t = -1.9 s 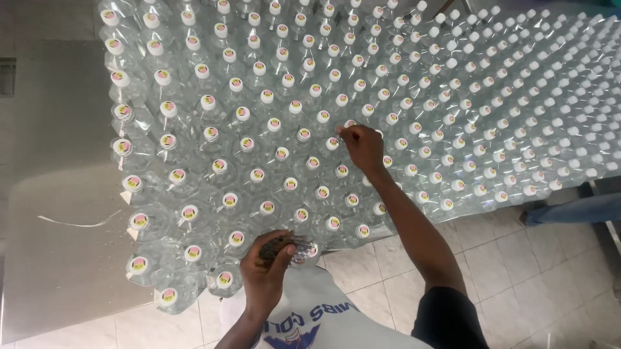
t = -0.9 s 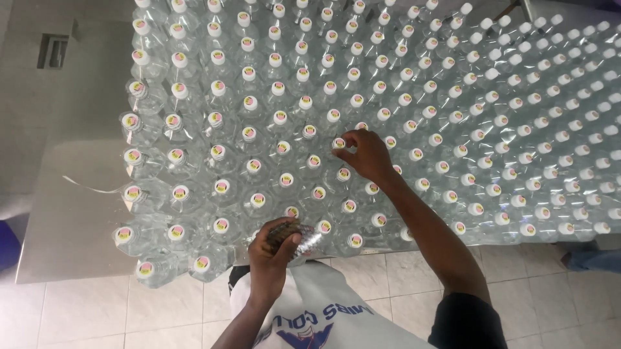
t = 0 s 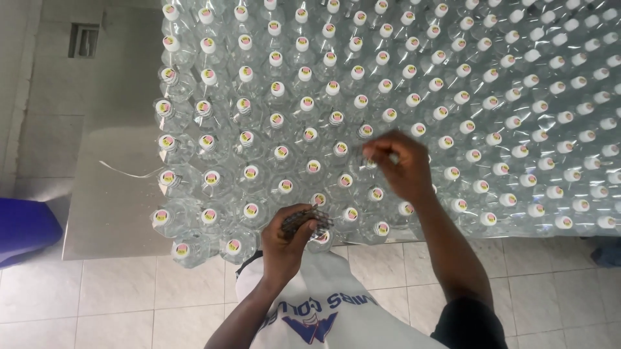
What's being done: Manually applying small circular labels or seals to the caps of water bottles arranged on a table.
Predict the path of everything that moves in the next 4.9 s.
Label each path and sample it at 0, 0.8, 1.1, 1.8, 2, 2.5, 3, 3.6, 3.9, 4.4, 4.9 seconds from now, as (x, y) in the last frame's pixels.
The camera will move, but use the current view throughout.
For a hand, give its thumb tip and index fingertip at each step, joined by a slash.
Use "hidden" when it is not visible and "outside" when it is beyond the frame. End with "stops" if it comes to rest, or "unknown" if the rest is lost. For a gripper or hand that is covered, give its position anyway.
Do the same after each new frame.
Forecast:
stack of clear printed seals: (305, 222) (282, 229) (282, 225) (281, 211) (286, 210) (284, 216) (270, 217) (270, 218) (274, 217) (272, 215) (273, 202)
clear printed cap seal: (369, 158) (368, 94) (360, 98) stops
clear printed cap seal: hidden hidden hidden hidden hidden (345, 90) (340, 80) (332, 87) (333, 86) (333, 86) (324, 87)
left hand: (315, 223)/(308, 207) (288, 229)/(282, 214) (289, 226)/(285, 211) (288, 211)/(281, 196) (299, 213)/(292, 197) (294, 216)/(289, 201) (279, 217)/(273, 202) (278, 217)/(273, 201) (282, 217)/(276, 202) (281, 215)/(276, 200) (289, 205)/(281, 188)
right hand: (366, 150)/(365, 146) (371, 84)/(390, 106) (353, 98)/(365, 101) (309, 198)/(307, 177) (304, 209)/(301, 200) (350, 92)/(352, 90) (343, 73)/(364, 91) (330, 84)/(342, 96) (325, 98)/(335, 81) (328, 96)/(336, 89) (291, 203)/(290, 191)

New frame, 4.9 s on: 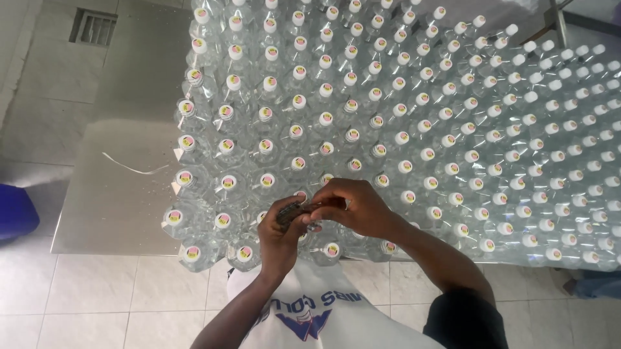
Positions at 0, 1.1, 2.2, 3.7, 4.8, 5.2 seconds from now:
stack of clear printed seals: (292, 212) (266, 220) (289, 202) (270, 213) (263, 210) (240, 214)
clear printed cap seal: (307, 207) (329, 113) (325, 119) stops
clear printed cap seal: hidden hidden (297, 197) (301, 99) stops
clear printed cap seal: hidden hidden hidden hidden (289, 121) (281, 76)
left hand: (308, 217)/(301, 199) (273, 216)/(262, 196) (300, 207)/(292, 183) (280, 214)/(275, 197) (271, 209)/(265, 193) (247, 228)/(234, 194)
right hand: (313, 215)/(312, 203) (329, 104)/(342, 119) (300, 203)/(298, 192) (293, 105)/(302, 99) (299, 122)/(299, 118) (285, 67)/(295, 75)

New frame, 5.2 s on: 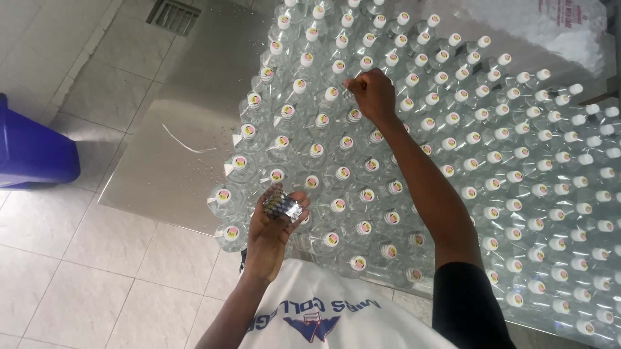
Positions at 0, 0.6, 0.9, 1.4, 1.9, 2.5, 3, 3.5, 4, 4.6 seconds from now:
stack of clear printed seals: (282, 206) (266, 208) (268, 206) (273, 202) (279, 197) (276, 201) (254, 204) (255, 205) (265, 195) (266, 192)
clear printed cap seal: (344, 88) (337, 86) (334, 88) (333, 93) stops
clear printed cap seal: hidden hidden hidden hidden hidden (317, 90) (301, 82) stops
left hand: (287, 220)/(281, 186) (271, 219)/(262, 201) (272, 218)/(264, 200) (278, 211)/(275, 196) (299, 200)/(291, 194) (286, 204)/(280, 203) (263, 205)/(258, 204) (267, 206)/(263, 205) (276, 196)/(270, 194) (272, 196)/(268, 192)
right hand: (348, 81)/(355, 89) (340, 76)/(351, 91) (339, 79)/(347, 94) (323, 99)/(333, 88) (291, 192)/(295, 189) (318, 92)/(323, 91) (302, 74)/(316, 84) (291, 91)/(304, 85) (279, 176)/(282, 164) (289, 149)/(285, 142)

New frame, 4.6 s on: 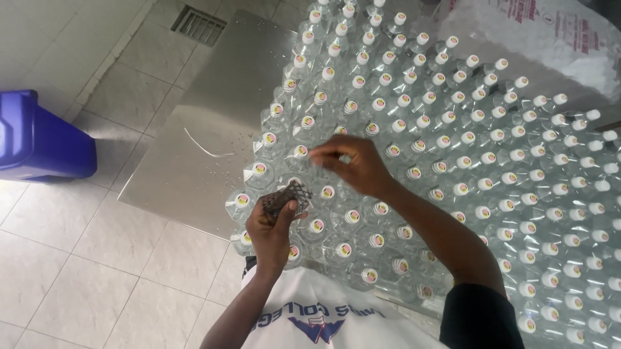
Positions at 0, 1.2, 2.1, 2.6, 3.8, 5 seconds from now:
stack of clear printed seals: (286, 200) (280, 205) (338, 208) (339, 214) (311, 213) (310, 216)
clear printed cap seal: (305, 160) (328, 76) stops
clear printed cap seal: hidden hidden hidden (374, 194) (489, 188) (467, 186)
left hand: (292, 204)/(288, 200) (287, 210)/(284, 206) (348, 214)/(344, 202) (343, 216)/(341, 211) (315, 213)/(310, 209) (316, 217)/(310, 220)
right hand: (313, 160)/(310, 153) (317, 84)/(332, 72) (362, 204)/(355, 196) (388, 195)/(394, 167) (494, 182)/(500, 179) (474, 180)/(479, 177)

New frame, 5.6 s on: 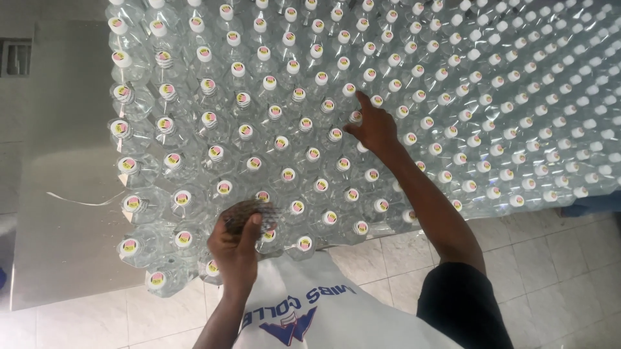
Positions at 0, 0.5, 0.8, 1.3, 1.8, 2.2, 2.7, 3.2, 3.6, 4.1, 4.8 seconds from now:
stack of clear printed seals: (250, 216) (307, 212) (302, 214) (268, 214) (271, 210) (296, 211) (329, 223) (314, 218) (307, 216) (303, 216) (329, 227)
clear printed cap seal: hidden (325, 204) (343, 190) (379, 170) (373, 175) stops
clear printed cap seal: hidden hidden hidden hidden hidden hidden (346, 220) (405, 210) (393, 207) (387, 207) (383, 206)
left hand: (257, 217)/(252, 211) (322, 215)/(314, 204) (313, 215)/(306, 207) (278, 215)/(270, 209) (282, 211)/(275, 207) (312, 213)/(304, 206) (346, 231)/(340, 218) (327, 220)/(325, 213) (318, 218)/(316, 210) (315, 217)/(312, 210) (343, 234)/(340, 223)
right hand: (343, 128)/(358, 92) (329, 211)/(331, 194) (350, 196)/(352, 185) (384, 163)/(391, 176) (365, 177)/(376, 174) (361, 182)/(374, 164) (352, 217)/(351, 215) (418, 202)/(415, 209) (402, 202)/(400, 211) (378, 206)/(388, 201) (343, 235)/(350, 227)

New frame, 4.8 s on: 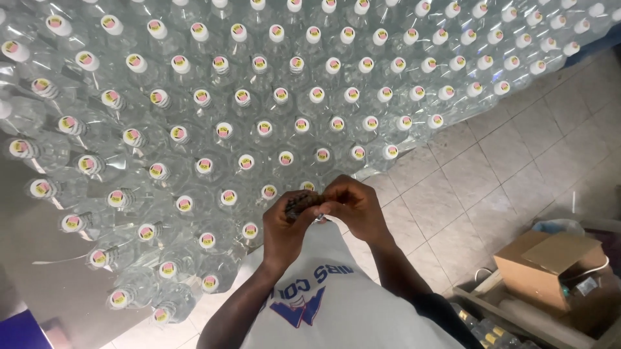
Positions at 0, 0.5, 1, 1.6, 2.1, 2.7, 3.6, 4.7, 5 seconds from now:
stack of clear printed seals: (302, 205) (294, 198) (273, 203) (272, 201) (289, 193) (294, 204) (288, 199) (296, 215) (286, 214)
clear printed cap seal: (317, 204) (331, 174) (386, 117) (372, 124) stops
clear printed cap seal: hidden hidden hidden hidden hidden (414, 152) (391, 152) stops
clear printed cap seal: hidden hidden hidden hidden hidden hidden hidden (375, 105) (371, 85)
left hand: (318, 206)/(312, 195) (302, 199)/(298, 188) (280, 202)/(273, 193) (279, 203)/(274, 194) (296, 192)/(292, 186) (304, 200)/(302, 192) (297, 198)/(295, 191) (306, 210)/(305, 200) (294, 210)/(295, 201)
right hand: (318, 207)/(324, 196) (352, 164)/(344, 161) (391, 108)/(403, 134) (358, 124)/(374, 123) (340, 163)/(350, 144) (429, 144)/(425, 153) (379, 151)/(393, 145) (386, 103)/(384, 98) (373, 77)/(379, 89)

